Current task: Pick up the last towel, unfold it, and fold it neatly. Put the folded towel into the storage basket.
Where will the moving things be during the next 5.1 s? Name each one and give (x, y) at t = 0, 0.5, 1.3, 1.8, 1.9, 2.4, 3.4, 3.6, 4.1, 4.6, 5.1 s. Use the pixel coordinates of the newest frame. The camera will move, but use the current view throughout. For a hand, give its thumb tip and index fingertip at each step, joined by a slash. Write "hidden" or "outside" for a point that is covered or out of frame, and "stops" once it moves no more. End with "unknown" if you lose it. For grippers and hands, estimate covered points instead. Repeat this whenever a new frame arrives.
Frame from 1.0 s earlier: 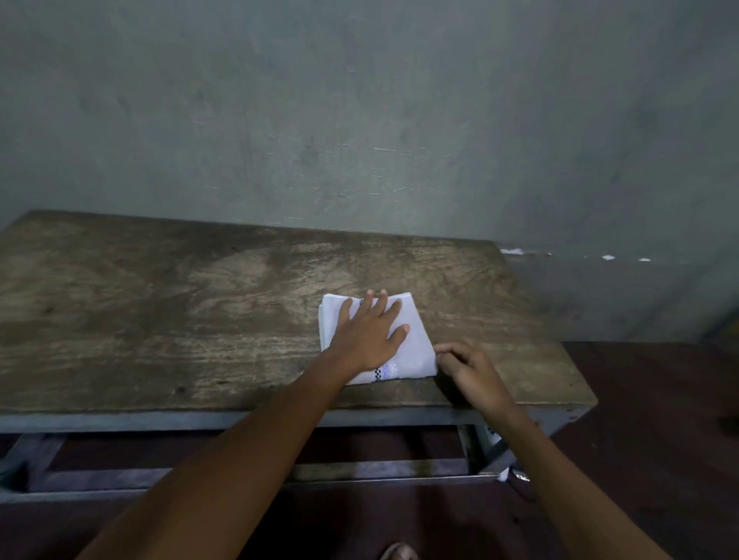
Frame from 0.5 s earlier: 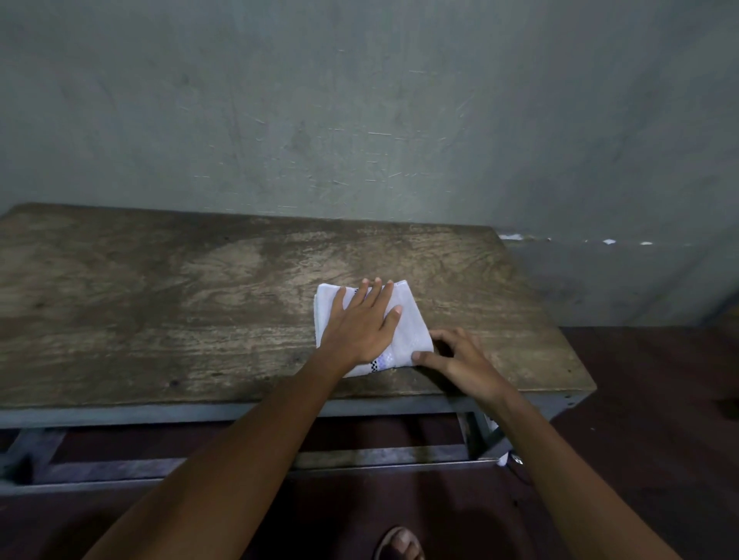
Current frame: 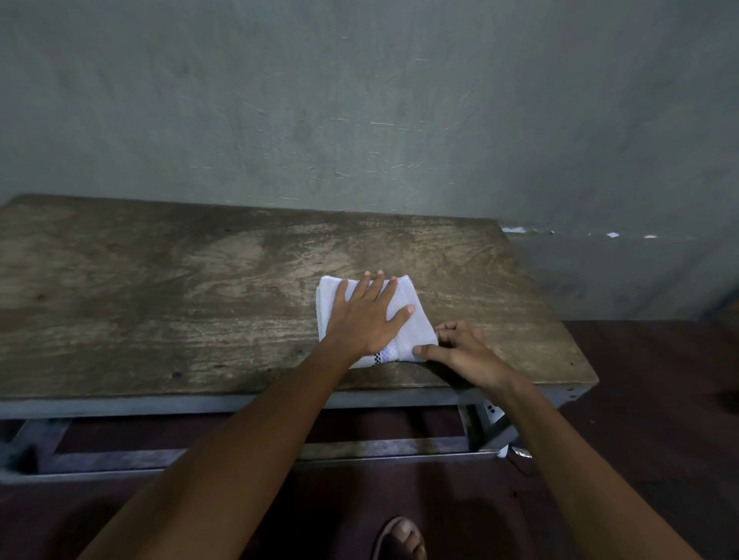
white folded towel with checkered stripe: (375, 321) (375, 321) (375, 321) (375, 321) (375, 321) (375, 321) (370, 320) (372, 330) (307, 312) outside hidden
left hand: (407, 305)/(393, 275) (398, 302)/(394, 278) (399, 303)/(394, 277) (385, 302)/(378, 278) (373, 310)/(359, 287) (353, 320)/(336, 282) (343, 314)/(322, 294) (335, 312)/(325, 299) (249, 294)/(245, 279) outside unknown
right hand: (415, 351)/(415, 349) (413, 350)/(419, 353) (416, 360)/(416, 356) (442, 312)/(446, 325) (448, 288)/(444, 294) (377, 314)/(395, 284) (389, 321)/(405, 317) (388, 329)/(389, 321) (333, 301)/(348, 283) outside unknown

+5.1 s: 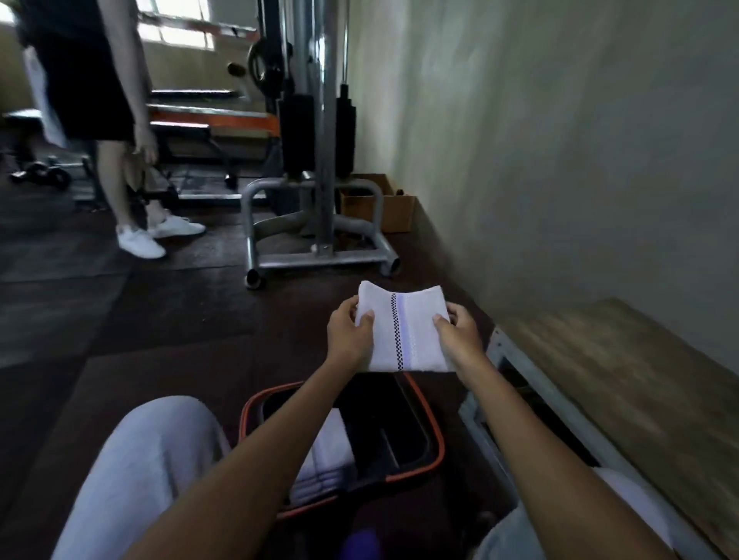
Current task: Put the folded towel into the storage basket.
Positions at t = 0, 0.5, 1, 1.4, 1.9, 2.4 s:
white folded towel with checkered stripe: (403, 330) (323, 424) (318, 438) stops
left hand: (370, 312)/(364, 302) (290, 426)/(295, 411) (289, 431)/(284, 417) (292, 433)/(285, 421) (307, 433)/(294, 418) (306, 411)/(298, 410)
right hand: (437, 318)/(438, 307) (346, 413)/(344, 399) (340, 422)/(343, 412) (339, 423)/(344, 414) (324, 433)/(333, 417) (330, 411)/(339, 396)

